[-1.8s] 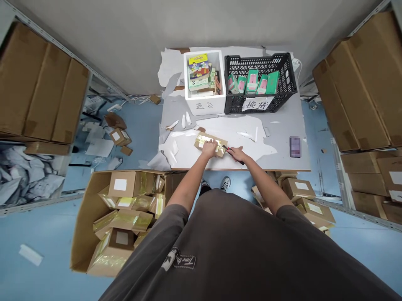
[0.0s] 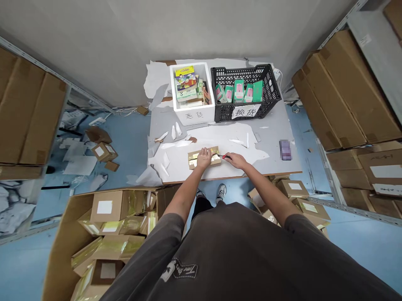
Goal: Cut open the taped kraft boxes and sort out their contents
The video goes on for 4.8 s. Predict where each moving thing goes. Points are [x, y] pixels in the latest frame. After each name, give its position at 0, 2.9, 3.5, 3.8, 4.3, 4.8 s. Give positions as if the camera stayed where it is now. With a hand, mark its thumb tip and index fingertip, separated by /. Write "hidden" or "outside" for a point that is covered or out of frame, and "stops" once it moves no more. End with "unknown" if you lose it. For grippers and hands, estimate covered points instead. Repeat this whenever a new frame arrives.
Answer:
red and black utility knife: [227, 158] [229, 161] [212, 165] [216, 157] [203, 145] [224, 167]
left hand: [213, 154]/[211, 149] [204, 161]/[203, 162] [200, 160]/[197, 159] [203, 162]/[196, 144] [209, 160]/[200, 144] [209, 159]/[199, 144]
right hand: [225, 158]/[224, 157] [223, 160]/[222, 154] [209, 164]/[205, 157] [209, 152]/[210, 153] [199, 145]/[203, 142] [209, 163]/[213, 160]

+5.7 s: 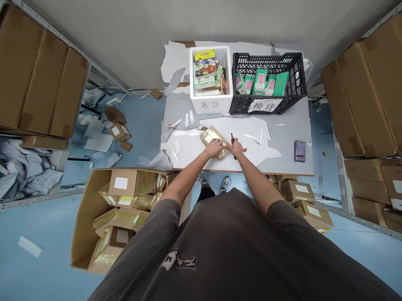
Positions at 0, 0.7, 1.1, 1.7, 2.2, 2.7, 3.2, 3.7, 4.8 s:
small taped kraft box: [214, 141] [211, 150] [210, 149] [210, 149] [211, 150] [211, 151] [214, 150] [209, 150] [206, 151]
red and black utility knife: hidden [235, 154] [233, 155] [235, 155] [231, 153] [234, 159] [222, 136] [229, 150] [235, 166]
left hand: [220, 159]/[225, 151] [221, 162]/[221, 152] [221, 161]/[220, 152] [220, 151]/[218, 140] [218, 150]/[218, 145] [219, 151]/[218, 144] [212, 162]/[212, 152] [214, 161]/[218, 156] [214, 161]/[213, 149]

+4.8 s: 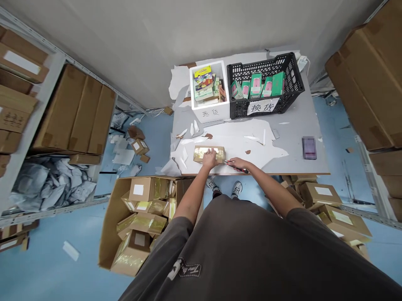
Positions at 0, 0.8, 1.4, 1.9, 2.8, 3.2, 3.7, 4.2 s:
red and black utility knife: [236, 166] [229, 158] [252, 143] [250, 159] stops
left hand: [218, 164]/[216, 152] [216, 153]/[213, 148] [217, 155]/[215, 150] [217, 156]/[214, 150] [194, 148]/[192, 145] [208, 160]/[208, 158] [211, 166]/[211, 162] [211, 174]/[210, 169]
right hand: [225, 164]/[229, 165] [228, 159]/[228, 158] [250, 144]/[252, 145] [253, 150]/[253, 153] [214, 144]/[220, 141] [209, 151]/[217, 140] [221, 152]/[226, 150] [216, 151]/[212, 147]

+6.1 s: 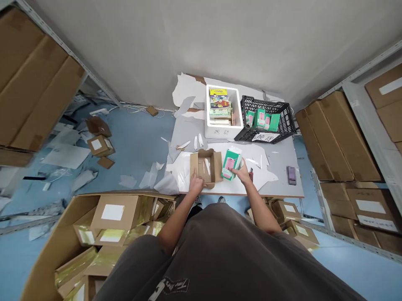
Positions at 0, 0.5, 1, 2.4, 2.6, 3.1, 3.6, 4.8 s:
green and pink product box: [231, 164] [236, 171] [239, 172] [240, 171] [239, 171] [237, 171] hidden [257, 182]
white tumbler with clear lid: hidden hidden hidden [240, 171] [240, 171] [239, 170] [258, 161] [288, 154]
left hand: [205, 187]/[203, 184] [223, 180]/[225, 175] [236, 177]/[239, 168] stops
right hand: [229, 168]/[235, 156] [233, 176]/[233, 167] [236, 178]/[235, 163] [242, 172]/[241, 164] [244, 172]/[241, 168] [237, 176]/[238, 170] [256, 157]/[261, 152] [282, 166]/[278, 145]

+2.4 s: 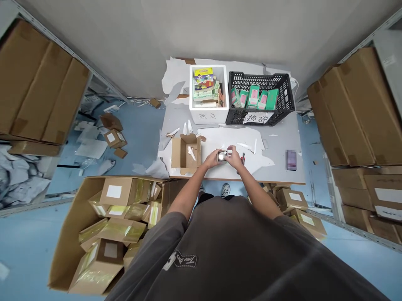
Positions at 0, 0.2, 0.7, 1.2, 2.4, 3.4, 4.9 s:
green and pink product box: [223, 156] [222, 156] [221, 156] hidden [229, 166] stops
white tumbler with clear lid: [221, 156] [221, 156] [221, 155] [229, 142] [250, 131] [256, 135] [233, 149]
right hand: [226, 157]/[226, 148] [228, 157]/[226, 152] [221, 161]/[223, 155] [229, 139]/[236, 134] [245, 146]/[248, 123] [245, 147]/[252, 123] [229, 162]/[229, 137]

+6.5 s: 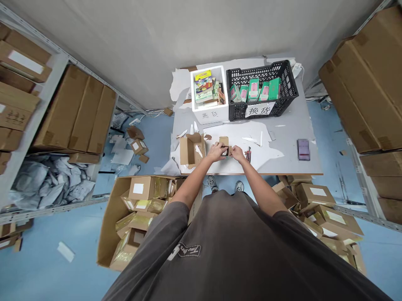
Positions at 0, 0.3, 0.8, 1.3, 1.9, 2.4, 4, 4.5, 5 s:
green and pink product box: [224, 150] [223, 152] [221, 152] [222, 153] [223, 152] [222, 153] [249, 96] [244, 89] [244, 89]
left hand: [225, 159]/[228, 150] [221, 147]/[218, 145] [220, 148]/[218, 147] [221, 156]/[221, 151] [224, 159]/[223, 154] [223, 156]/[222, 154] [246, 97]/[240, 90] [227, 78]/[221, 76] [191, 120]/[186, 110]
right hand: [227, 149]/[229, 151] [229, 150]/[231, 151] [226, 155]/[225, 150] [227, 156]/[226, 151] [228, 157]/[225, 153] [227, 154]/[225, 152] [247, 96]/[250, 93] [255, 68]/[256, 64] [204, 108]/[206, 96]

